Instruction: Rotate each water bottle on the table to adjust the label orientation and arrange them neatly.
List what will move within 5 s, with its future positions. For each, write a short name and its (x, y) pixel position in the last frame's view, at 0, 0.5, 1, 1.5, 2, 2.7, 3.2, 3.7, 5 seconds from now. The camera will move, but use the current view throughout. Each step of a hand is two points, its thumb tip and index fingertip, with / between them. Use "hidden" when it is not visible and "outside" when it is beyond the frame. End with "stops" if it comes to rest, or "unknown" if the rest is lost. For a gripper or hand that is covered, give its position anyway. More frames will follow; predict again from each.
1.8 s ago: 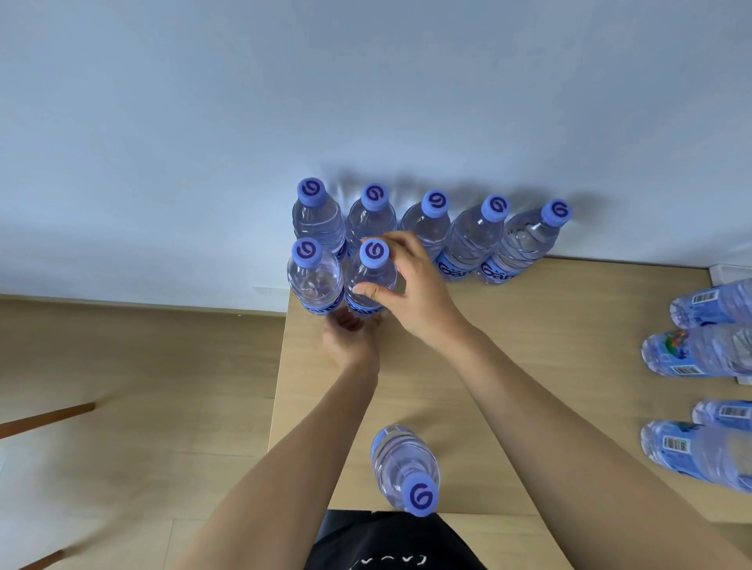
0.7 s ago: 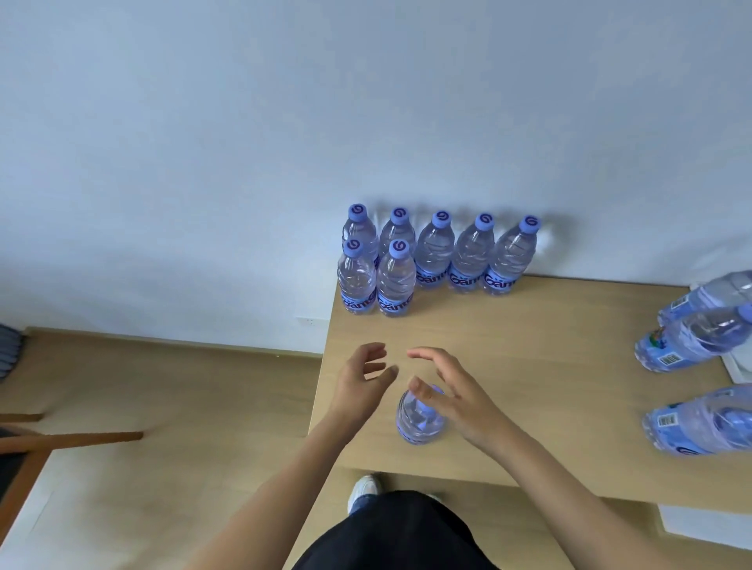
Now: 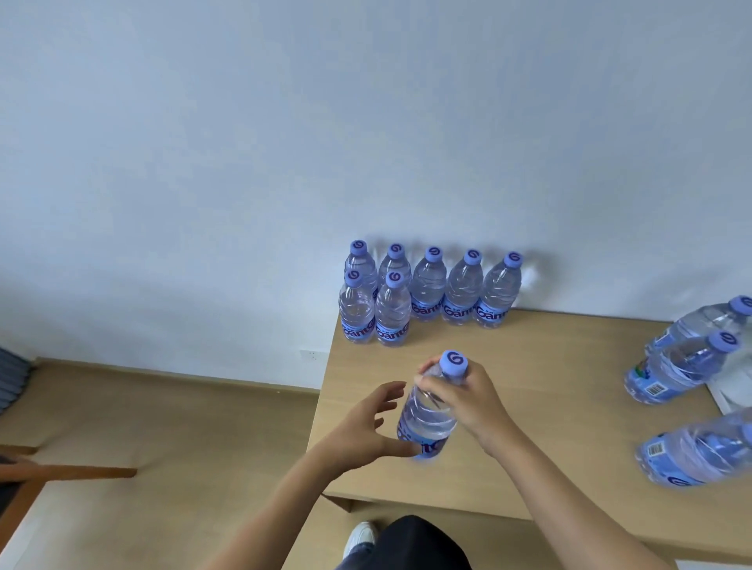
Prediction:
water bottle with blue cap and label: (431, 410) (461, 321) (456, 313) (455, 284) (472, 276) (462, 296) (451, 333) (438, 365) (431, 339)
left hand: (419, 448)/(409, 386) (475, 376)/(466, 342) (477, 362)/(455, 322) (469, 351)/(449, 306) (485, 344)/(475, 311) (478, 365)/(463, 330) (450, 395)/(440, 362) (443, 417)/(427, 372) (443, 363)/(420, 336)
right hand: (417, 380)/(419, 379) (457, 245)/(463, 255) (448, 247)/(462, 247) (462, 191)/(468, 209) (469, 189)/(470, 201) (447, 220)/(448, 236) (438, 265)/(440, 287) (428, 334)/(434, 332) (422, 327)/(429, 307)

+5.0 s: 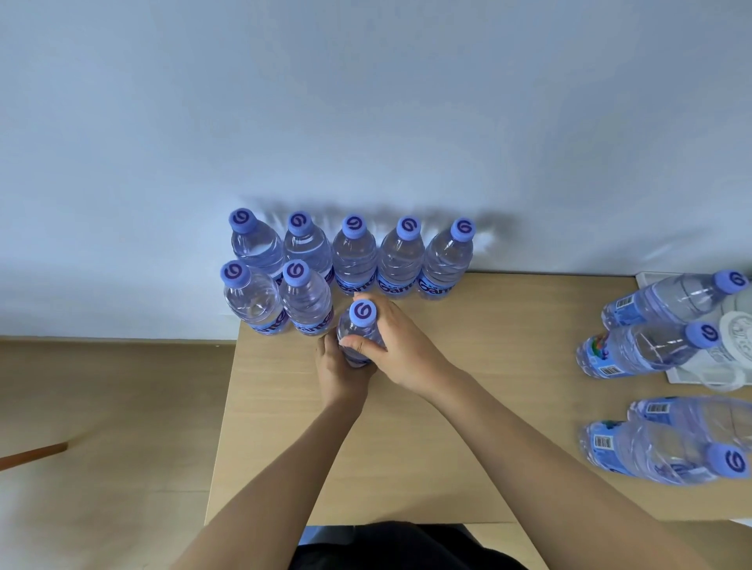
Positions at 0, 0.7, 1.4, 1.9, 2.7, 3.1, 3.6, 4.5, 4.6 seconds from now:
water bottle with blue cap and label: (360, 334) (357, 302) stops
water bottle with blue cap and label: (658, 452) (658, 452) (658, 452) (658, 452) (658, 453) (656, 448) (655, 408) (604, 389) (616, 388)
left hand: (376, 358)/(348, 324) (363, 330)/(340, 325) (411, 375)/(390, 350) (514, 467)/(504, 422) (616, 478)/(606, 422) (613, 477)/(600, 414) (650, 475)/(644, 393) (609, 496)/(593, 408) (610, 496)/(598, 412)
right hand: (340, 338)/(352, 301) (340, 303)/(353, 268) (397, 318)/(430, 275) (574, 417)/(614, 391) (671, 436)/(693, 427) (669, 424)/(677, 427) (721, 368)/(709, 385) (655, 328)/(677, 331) (673, 327)/(692, 322)

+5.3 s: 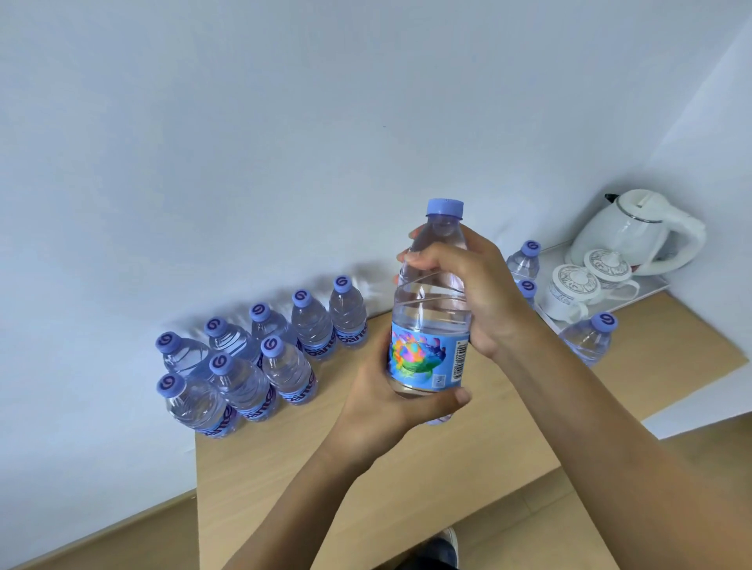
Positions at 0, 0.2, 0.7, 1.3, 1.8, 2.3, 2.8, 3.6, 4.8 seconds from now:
water bottle with blue cap and label: (430, 313) (423, 306) (421, 295) (422, 293) (422, 287) (429, 284) (411, 283) (355, 328) (350, 409)
left hand: (466, 397)/(440, 342) (457, 383)/(427, 336) (456, 384)/(422, 329) (456, 378)/(416, 317) (455, 367)/(415, 317) (457, 383)/(427, 328) (447, 375)/(416, 326) (387, 393)/(357, 354) (375, 440)/(342, 399)
right hand: (406, 263)/(413, 248) (397, 249)/(406, 241) (399, 246)/(405, 222) (400, 243)/(416, 228) (398, 229)/(418, 219) (417, 240)/(409, 213) (382, 246)/(398, 223) (346, 288)/(347, 289) (346, 418)/(339, 381)

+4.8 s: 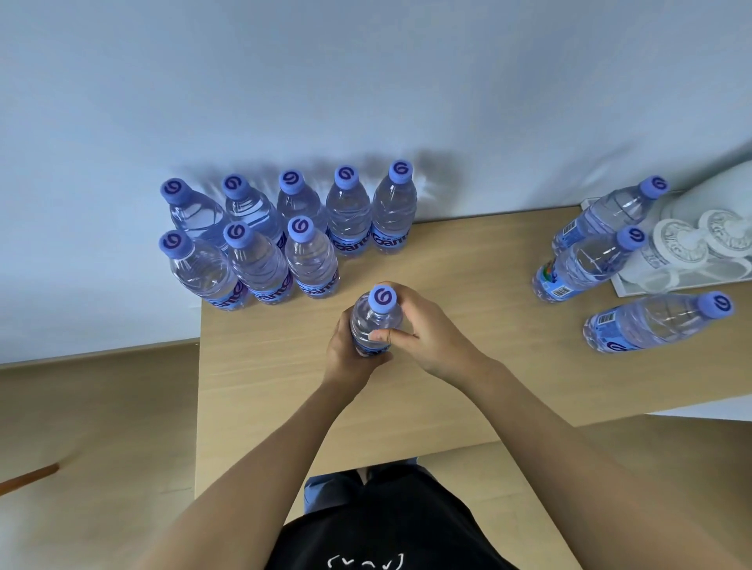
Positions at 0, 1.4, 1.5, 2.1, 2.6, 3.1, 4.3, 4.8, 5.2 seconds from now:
water bottle with blue cap and label: (375, 321) (360, 256) stops
water bottle with blue cap and label: (652, 322) (652, 322) (652, 322) (652, 322) (652, 322) (652, 322) (638, 319) (610, 308) (572, 315)
left hand: (391, 357)/(367, 307) (369, 291)/(345, 289) (368, 288)/(347, 288) (385, 296)/(352, 291) (441, 343)/(423, 304) (583, 359)/(570, 315) (593, 359)/(571, 312) (640, 377)/(613, 322) (615, 391)/(575, 333)
right hand: (372, 332)/(372, 290) (355, 263)/(356, 227) (357, 262)/(360, 225) (360, 262)/(381, 215) (454, 290)/(486, 258) (659, 310)/(704, 284) (647, 294)/(658, 295) (655, 243)/(665, 272) (595, 241)/(627, 247)

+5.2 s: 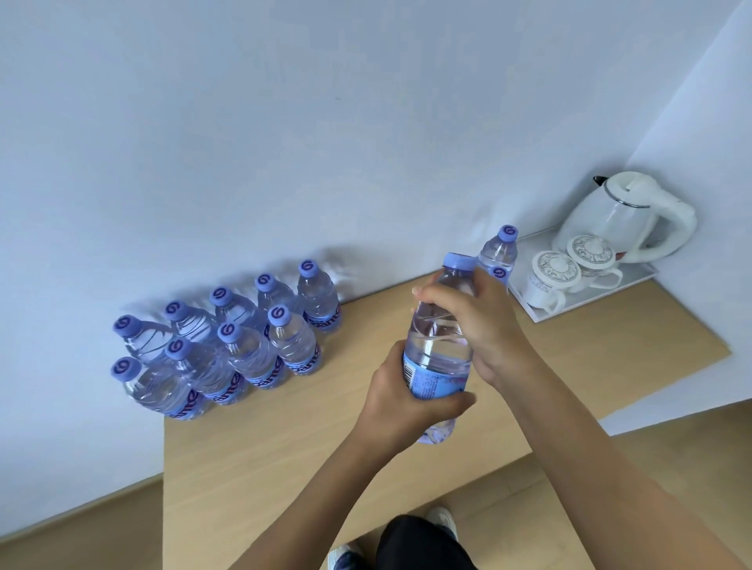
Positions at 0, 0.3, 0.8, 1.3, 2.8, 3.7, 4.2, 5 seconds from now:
water bottle with blue cap and label: (439, 348) (435, 342) (419, 325) (416, 303) (420, 278) (426, 282) (421, 278) (407, 277)
left hand: (469, 400)/(440, 362) (458, 406)/(427, 349) (453, 392)/(412, 331) (447, 377)/(417, 322) (449, 370)/(416, 317) (457, 386)/(418, 317) (456, 380)/(420, 330) (441, 374)/(413, 332)
right hand: (411, 292)/(429, 291) (413, 287)/(419, 281) (389, 276)/(406, 263) (384, 246)/(401, 236) (396, 228)/(411, 219) (399, 241)/(411, 221) (399, 232)/(406, 218) (389, 218)/(393, 210)

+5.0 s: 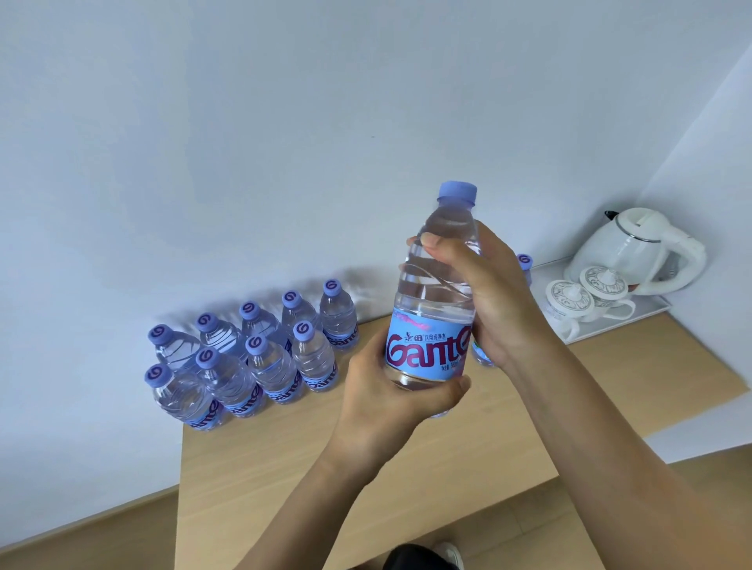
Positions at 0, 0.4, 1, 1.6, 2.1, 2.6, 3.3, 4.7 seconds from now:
water bottle with blue cap and label: (435, 296) (420, 290) (377, 302) (374, 318) (377, 358) (374, 404) (371, 391) (350, 342)
left hand: (466, 387)/(440, 347) (453, 387)/(427, 344) (409, 382)/(396, 357) (407, 393)/(388, 357) (393, 425)/(379, 380) (392, 445)/(370, 406) (384, 420)/(362, 387) (364, 374)/(346, 377)
right hand: (424, 243)/(426, 235) (401, 252)/(403, 237) (357, 249)/(355, 244) (364, 277)/(355, 278) (369, 335)/(362, 322) (367, 412)/(361, 377) (367, 400)/(359, 363) (347, 350)/(346, 317)

